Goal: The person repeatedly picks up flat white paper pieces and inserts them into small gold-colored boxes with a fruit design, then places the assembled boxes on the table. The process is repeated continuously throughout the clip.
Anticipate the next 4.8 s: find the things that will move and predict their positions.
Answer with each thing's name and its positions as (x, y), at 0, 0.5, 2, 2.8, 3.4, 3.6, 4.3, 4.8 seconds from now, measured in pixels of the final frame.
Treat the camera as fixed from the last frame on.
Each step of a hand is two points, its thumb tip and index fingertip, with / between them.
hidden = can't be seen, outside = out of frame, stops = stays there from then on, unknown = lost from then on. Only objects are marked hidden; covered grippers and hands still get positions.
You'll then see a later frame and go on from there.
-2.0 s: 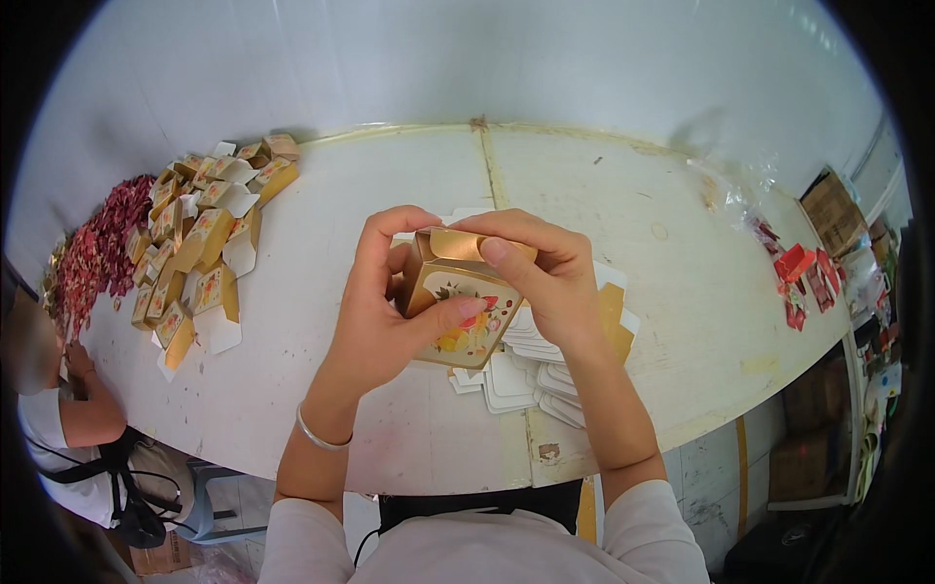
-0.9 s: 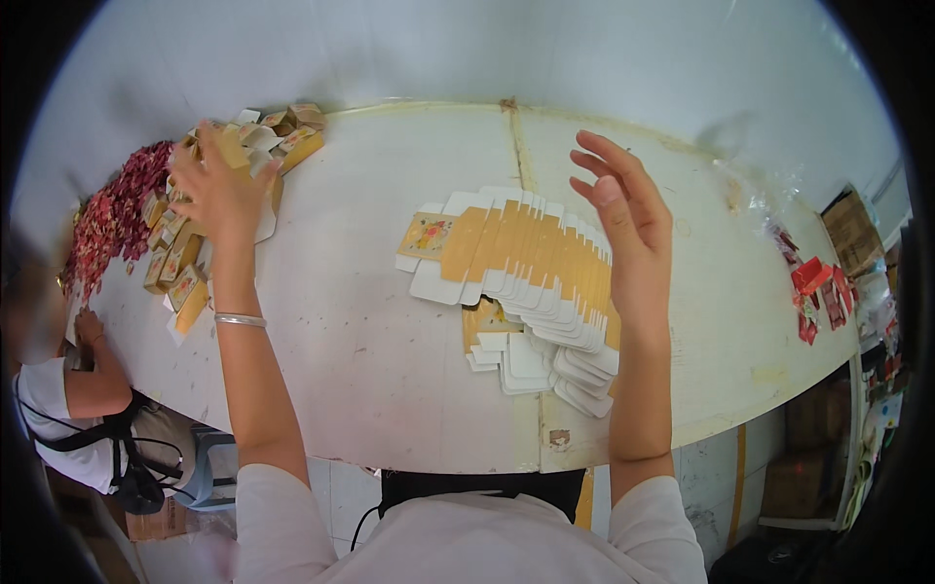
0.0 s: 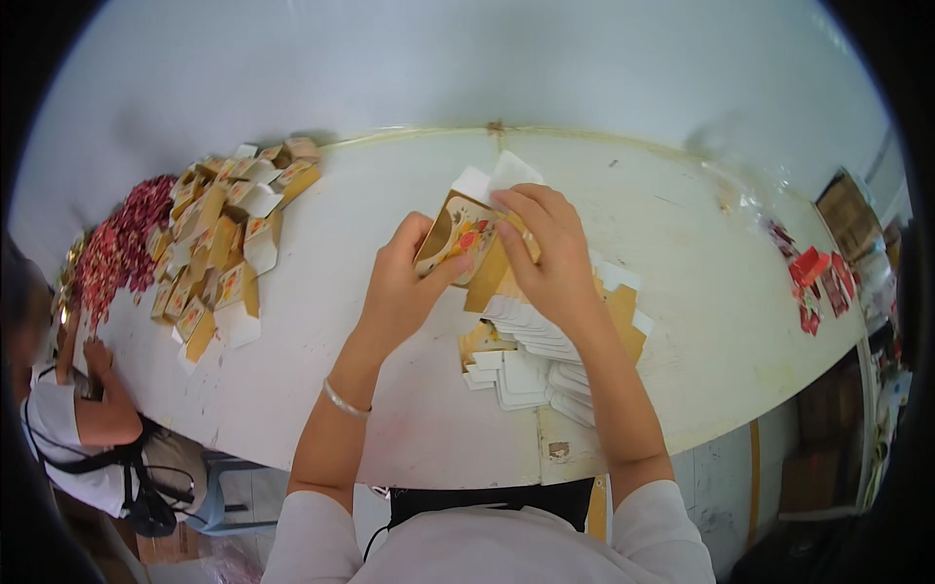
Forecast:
gold fruit-print box: (470, 241) (492, 285) (458, 287) (461, 296) (462, 300) (454, 300) hidden hidden
gold fruit-print box: hidden (427, 262) (427, 262) (427, 262) (427, 262) (427, 262) (427, 262) (450, 262)
left hand: (466, 256)/(443, 249) (455, 293)/(485, 251) (476, 286)/(431, 229) (475, 280)/(448, 222) (486, 293)/(468, 242) (464, 280)/(446, 239) (368, 237)/(323, 202) (456, 269)/(425, 252)
right hand: (499, 227)/(504, 204) (485, 243)/(530, 253) (489, 246)/(465, 228) (500, 255)/(476, 235) (485, 261)/(471, 242) (478, 267)/(459, 244) (544, 209)/(550, 158) (509, 221)/(509, 197)

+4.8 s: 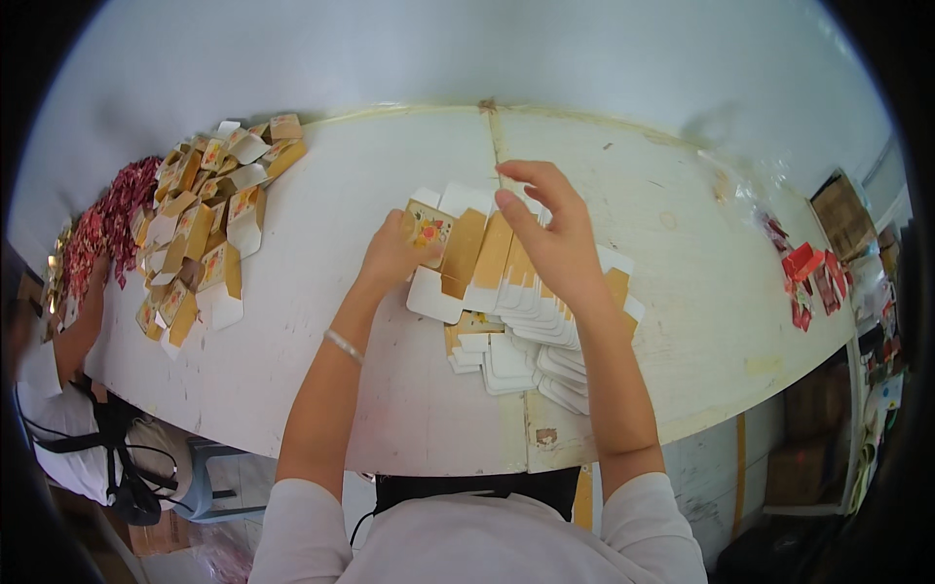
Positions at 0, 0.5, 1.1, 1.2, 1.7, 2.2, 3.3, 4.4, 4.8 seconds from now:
gold fruit-print box: (438, 238) (522, 227) (507, 188) (497, 202) (451, 225) (432, 235) (188, 212) (152, 223) (152, 223)
gold fruit-print box: hidden (416, 234) (416, 234) (416, 234) (416, 234) (416, 234) (416, 234) (449, 205) (494, 241)
left hand: (444, 247)/(413, 229) (479, 273)/(465, 218) (476, 260)/(444, 173) (474, 258)/(444, 180) (451, 246)/(410, 200) (475, 277)/(416, 178) (292, 175)/(251, 144) (468, 226)/(447, 206) (483, 278)/(484, 223)
right hand: (501, 198)/(502, 173) (464, 231)/(507, 233) (544, 164)/(498, 159) (518, 179)/(480, 176) (499, 219)/(460, 203) (479, 225)/(455, 194) (546, 182)/(554, 133) (481, 216)/(486, 187) (492, 212)/(518, 224)

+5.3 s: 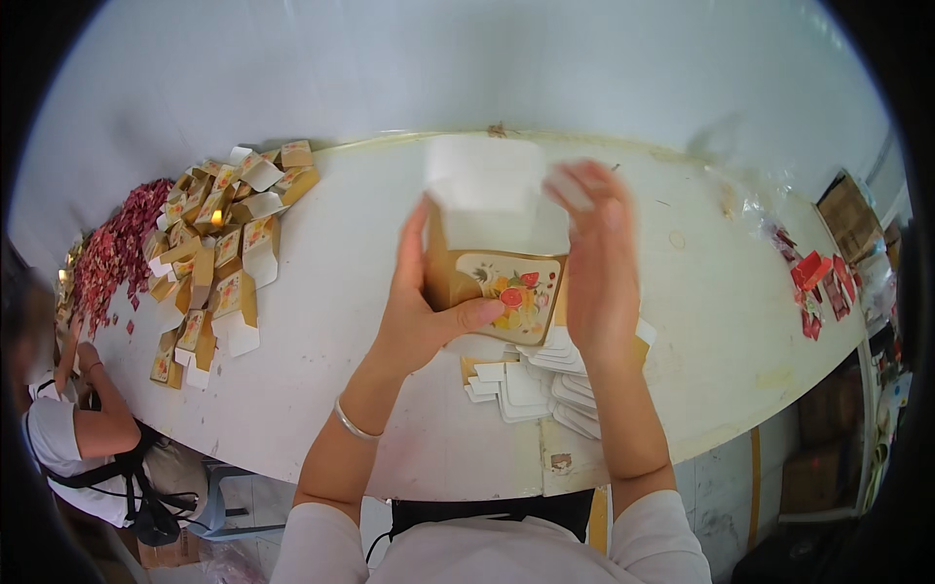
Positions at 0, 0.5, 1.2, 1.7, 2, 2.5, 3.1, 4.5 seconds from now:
gold fruit-print box: (497, 288) (493, 301) (481, 305) (472, 308) (469, 309) (463, 298) (463, 307) hidden
left hand: (503, 305)/(463, 215) (493, 294)/(462, 259) (498, 302)/(478, 217) (493, 301)/(469, 218) (498, 304)/(475, 220) (460, 272)/(455, 224) (448, 264)/(440, 255) (500, 266)/(471, 245)
right hand: (601, 206)/(561, 178) (524, 262)/(490, 227) (512, 266)/(487, 232) (515, 259)/(483, 237) (514, 266)/(480, 243) (496, 271)/(483, 225) (489, 278)/(480, 263) (519, 230)/(533, 214)

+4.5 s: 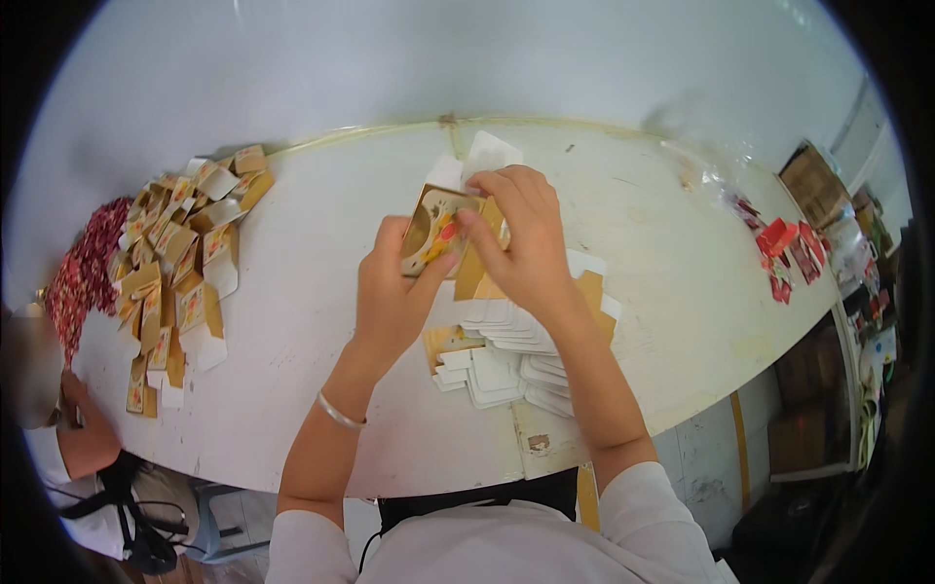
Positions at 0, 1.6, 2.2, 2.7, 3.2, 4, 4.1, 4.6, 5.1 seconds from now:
gold fruit-print box: (451, 234) (439, 273) (440, 287) (428, 292) (175, 235) hidden hidden hidden hidden
gold fruit-print box: hidden hidden hidden hidden (428, 256) (447, 238) (449, 250) (448, 282) (444, 286)
left hand: (452, 253)/(422, 234) (445, 274)/(398, 196) (453, 291)/(411, 199) (413, 265)/(399, 227) (309, 222)/(264, 189) (456, 267)/(431, 246) (464, 279)/(441, 251) (455, 295)/(432, 220) (451, 284)/(411, 218)
right hand: (467, 215)/(480, 198) (479, 234)/(443, 228) (458, 250)/(438, 226) (443, 262)/(426, 241) (502, 192)/(504, 149) (459, 227)/(473, 209) (461, 235)/(482, 228) (521, 212)/(508, 191) (482, 235)/(453, 198)

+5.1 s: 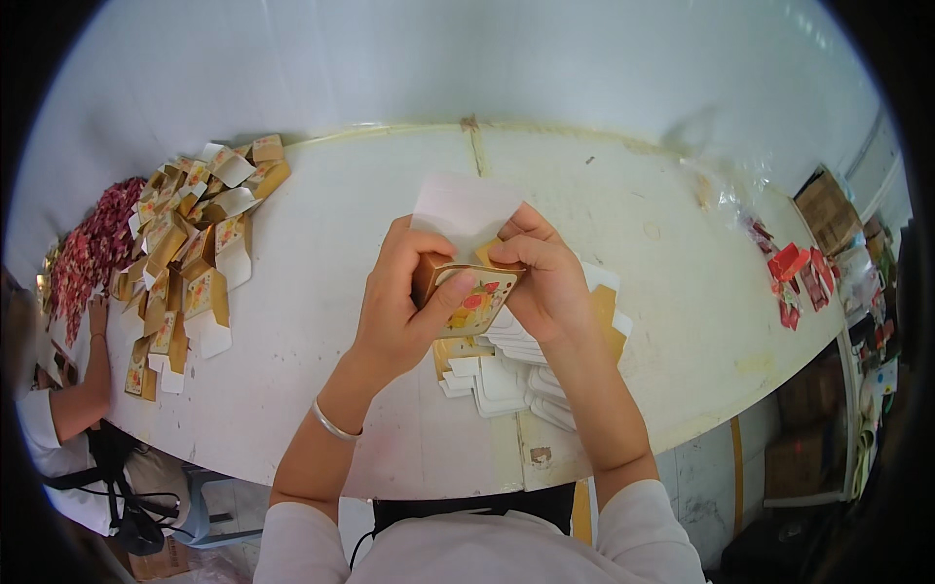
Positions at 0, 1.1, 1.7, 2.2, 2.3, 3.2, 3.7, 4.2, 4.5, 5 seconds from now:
gold fruit-print box: (467, 292) (436, 291) (214, 176) hidden hidden hidden hidden hidden hidden hidden
gold fruit-print box: hidden hidden (451, 264) (452, 265) (455, 256) (488, 319) (480, 297) (450, 295) (455, 305) (450, 307)
left hand: (470, 289)/(435, 220) (462, 287)/(424, 199) (247, 187)/(200, 163) (461, 269)/(417, 247) (458, 259)/(420, 239) (480, 326)/(474, 245) (478, 295)/(452, 241) (458, 277)/(429, 192) (463, 295)/(438, 197) (463, 288)/(442, 206)
right hand: (505, 242)/(479, 202) (475, 256)/(452, 230) (592, 187)/(585, 148) (541, 193)/(527, 170) (532, 191)/(521, 172) (527, 259)/(527, 265) (515, 232)/(485, 191) (480, 239)/(455, 232) (484, 236)/(461, 221) (476, 244)/(452, 230)

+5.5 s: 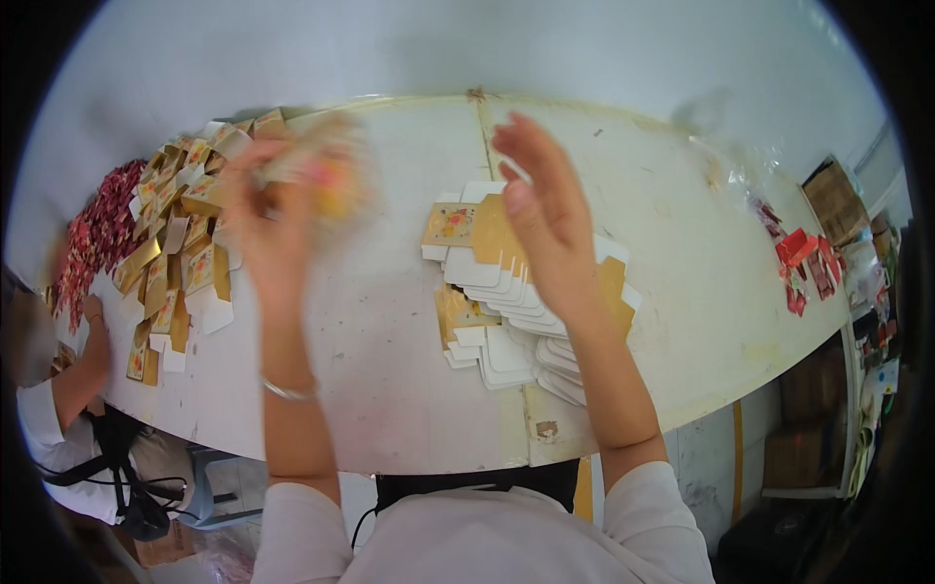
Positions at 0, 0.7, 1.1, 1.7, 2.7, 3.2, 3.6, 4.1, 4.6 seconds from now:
gold fruit-print box: (460, 226) (464, 222) (462, 210) (476, 252) (469, 252) (463, 256) (465, 261) (383, 199) hidden
left hand: (299, 159)/(261, 139) (477, 231)/(437, 207) (475, 233)/(439, 207) (488, 265)/(448, 177) (466, 232)/(419, 182) (481, 256)/(434, 165) (489, 266)/(457, 168) (357, 190)/(324, 164) (499, 248)/(445, 195)
right hand: (508, 183)/(514, 126) (544, 163)/(540, 132) (489, 192)/(503, 177) (570, 167)/(561, 148) (526, 199)/(485, 193) (490, 209)/(460, 185) (491, 228)/(456, 201) (525, 180)/(515, 146) (558, 159)/(548, 131)

